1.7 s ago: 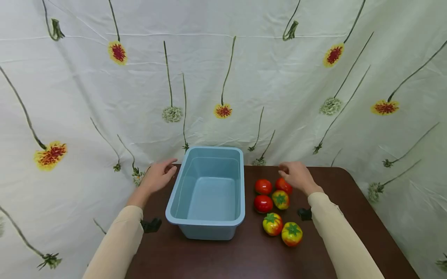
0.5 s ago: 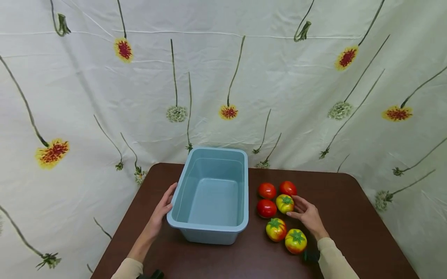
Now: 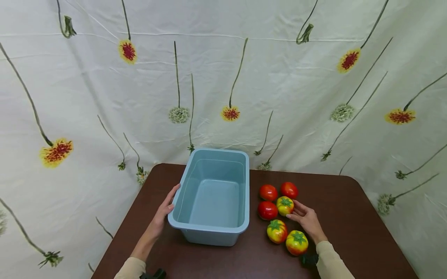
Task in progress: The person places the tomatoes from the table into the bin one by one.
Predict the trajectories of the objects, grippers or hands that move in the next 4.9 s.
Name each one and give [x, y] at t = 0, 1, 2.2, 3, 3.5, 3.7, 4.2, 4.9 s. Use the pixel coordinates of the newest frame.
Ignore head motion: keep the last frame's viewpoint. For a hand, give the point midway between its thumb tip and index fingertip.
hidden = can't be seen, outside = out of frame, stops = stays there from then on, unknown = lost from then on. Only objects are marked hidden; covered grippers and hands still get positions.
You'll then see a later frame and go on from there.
red and yellow tomato with green stem: [285, 206] [281, 185] [241, 173] [215, 194] stops
orange-red tomato: [268, 193] [268, 193] [268, 193] [268, 193] [268, 193] [268, 193] [267, 193] [272, 179]
right hand: [281, 206] [276, 185] [238, 171] [257, 176] [261, 186] [263, 189] [261, 191] [266, 178]

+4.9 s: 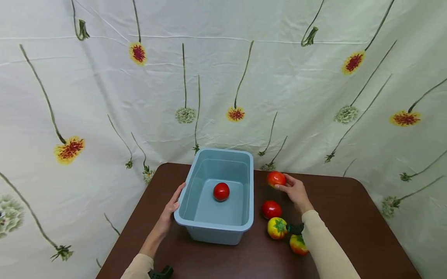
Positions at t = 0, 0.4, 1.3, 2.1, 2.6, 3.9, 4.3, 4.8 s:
orange-red tomato: [276, 179] [270, 173] [240, 174] [218, 224] stops
deep red tomato: [271, 210] [271, 210] [271, 210] [271, 210] [271, 210] [269, 200] [267, 191] [262, 178]
right hand: [270, 178] [263, 172] [235, 172] [254, 180] [265, 198] [262, 197] [261, 188] [258, 176]

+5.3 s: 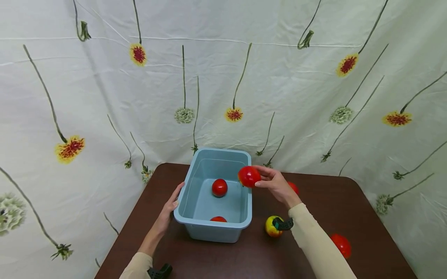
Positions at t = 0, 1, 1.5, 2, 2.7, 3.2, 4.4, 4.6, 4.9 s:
deep red tomato: [249, 177] [240, 180] [234, 194] stops
red and yellow tomato with green stem: [274, 226] [274, 226] [274, 226] [274, 226] [274, 226] [275, 226] [275, 204] [273, 198] [269, 188]
right hand: [244, 174] [235, 176] [245, 179] [261, 193] [274, 216] [271, 221] [271, 203] [269, 196] [266, 187]

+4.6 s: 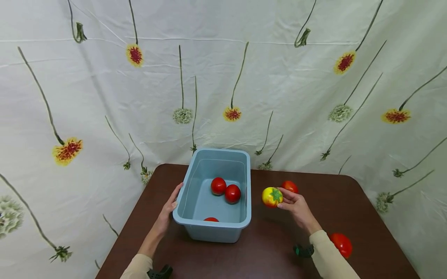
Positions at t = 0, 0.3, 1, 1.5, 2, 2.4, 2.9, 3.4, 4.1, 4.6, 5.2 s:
red and yellow tomato with green stem: [272, 198] [268, 188] [253, 185] [243, 186] [242, 186] [232, 208] stops
red and yellow tomato with green stem: [341, 246] [341, 246] [341, 246] [341, 246] [341, 246] [341, 246] [341, 246] [341, 246] [342, 249] [336, 248] [327, 245]
right hand: [268, 195] [265, 187] [249, 182] [239, 182] [238, 183] [241, 185] [255, 193] [291, 214] [336, 241] [330, 245] [329, 246]

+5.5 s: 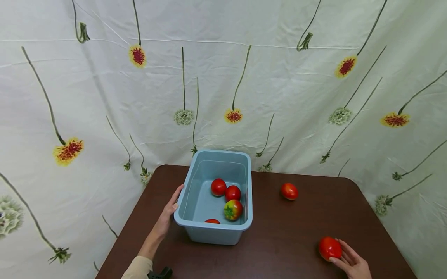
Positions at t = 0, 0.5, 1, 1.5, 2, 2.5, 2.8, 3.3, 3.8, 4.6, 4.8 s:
red and yellow tomato with green stem: [330, 249] [320, 236] [298, 212] [283, 190] [264, 177] [247, 174] [236, 175] [208, 198] stops
right hand: [325, 246] [316, 233] [292, 210] [278, 189] [260, 174] [242, 171] [231, 172] [235, 171] [256, 172] [287, 184] [287, 188]

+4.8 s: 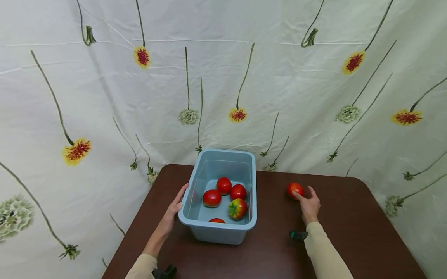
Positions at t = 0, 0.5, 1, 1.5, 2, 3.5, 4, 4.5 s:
orange-red tomato: [295, 191] [296, 191] [295, 190] [288, 177] [275, 169] [206, 211] [206, 211] hidden
left hand: [176, 193] [176, 193] [176, 193] [176, 193] [176, 193] [176, 194] [176, 205] [187, 205]
right hand: [293, 188] [291, 191] [289, 189] [282, 177] [270, 170] [230, 184] [215, 229] unknown

